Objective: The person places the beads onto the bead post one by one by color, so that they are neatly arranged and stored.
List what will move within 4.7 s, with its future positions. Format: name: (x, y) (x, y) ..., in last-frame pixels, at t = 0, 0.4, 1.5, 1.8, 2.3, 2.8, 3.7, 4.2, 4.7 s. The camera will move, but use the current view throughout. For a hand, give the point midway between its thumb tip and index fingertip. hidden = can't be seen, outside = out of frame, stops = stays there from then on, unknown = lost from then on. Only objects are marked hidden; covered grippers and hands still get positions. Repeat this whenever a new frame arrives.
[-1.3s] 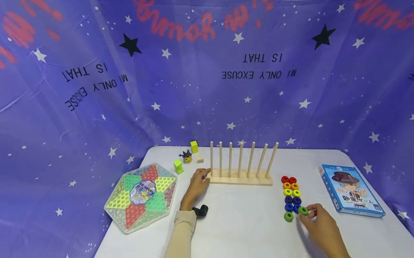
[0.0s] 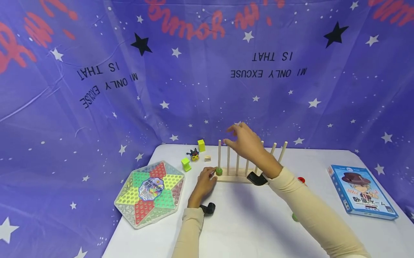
green ring bead: (295, 217) (295, 217) (298, 216) (297, 206) (249, 146) (219, 137) (219, 169) stops
right hand: (226, 137) (293, 155) (300, 218) (298, 207) (250, 149) (220, 139) (293, 156) (311, 201) (308, 210)

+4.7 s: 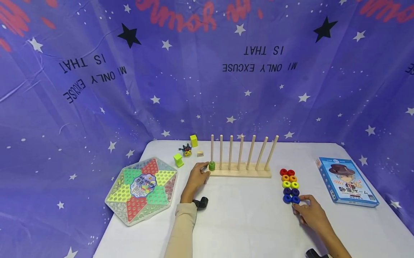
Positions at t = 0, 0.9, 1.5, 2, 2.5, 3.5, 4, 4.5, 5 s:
blue ring bead: (296, 200) (274, 150) (224, 131) (222, 133) (220, 167) stops
blue ring bead: (287, 199) (287, 199) hidden hidden hidden (288, 197) (287, 198) (269, 155) (225, 132)
right hand: (297, 202) (274, 153) (225, 134) (221, 135) (226, 134) (288, 197) (287, 197) (268, 156) (224, 133)

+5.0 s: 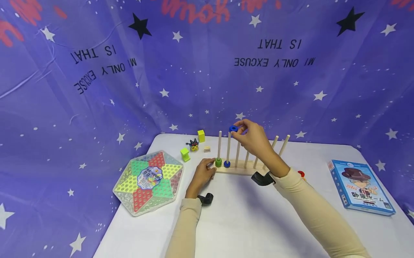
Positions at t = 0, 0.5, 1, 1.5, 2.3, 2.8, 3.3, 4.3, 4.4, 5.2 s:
blue ring bead: (234, 129) (231, 129) (227, 161) stops
purple ring bead: (304, 194) (304, 194) (304, 194) (304, 194) (303, 194) (313, 177) (270, 133) (236, 165) stops
right hand: (233, 130) (229, 131) (239, 126) (313, 165) (305, 195) (314, 178) (269, 136) (261, 134) (276, 140) (296, 194)

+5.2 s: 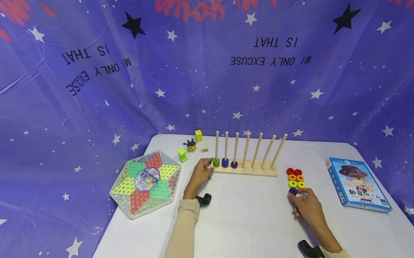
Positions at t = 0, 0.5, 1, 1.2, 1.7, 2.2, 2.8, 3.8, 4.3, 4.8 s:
purple ring bead: (292, 191) (295, 189) (277, 147) (255, 135) (239, 131) (238, 134) (237, 137) (235, 161) stops
yellow ring bead: (301, 185) (301, 185) (301, 185) hidden hidden hidden hidden (303, 186) (301, 186) (305, 155)
right hand: (294, 193) (295, 189) (276, 149) (255, 137) (238, 133) (248, 130) (240, 139) (306, 185) (302, 188) (302, 156)

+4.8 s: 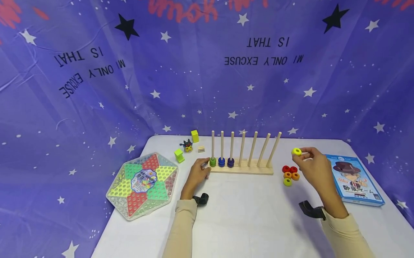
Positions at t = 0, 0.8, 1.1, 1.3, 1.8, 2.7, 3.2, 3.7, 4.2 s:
yellow ring bead: (296, 152) (240, 129) (237, 131) (238, 161) stops
yellow ring bead: (288, 182) (288, 182) (288, 182) (288, 182) (288, 182) (287, 182) (288, 175) (263, 132) (244, 131)
right hand: (296, 154) (245, 130) (244, 133) (248, 133) (296, 161) (288, 184) (289, 176) (264, 135) (245, 133)

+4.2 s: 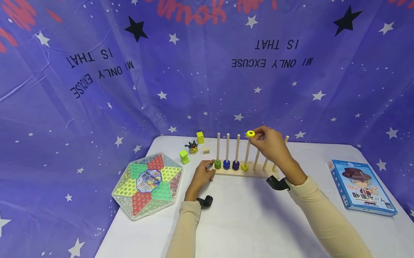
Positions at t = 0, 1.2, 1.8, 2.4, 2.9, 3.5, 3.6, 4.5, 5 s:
yellow ring bead: (250, 133) (246, 164) stops
orange ring bead: hidden (303, 181) (306, 180) (292, 133) (265, 133) (255, 168) stops
right hand: (251, 135) (306, 182) (307, 182) (291, 137) (265, 136) (273, 131) (282, 132) (295, 181) (293, 180)

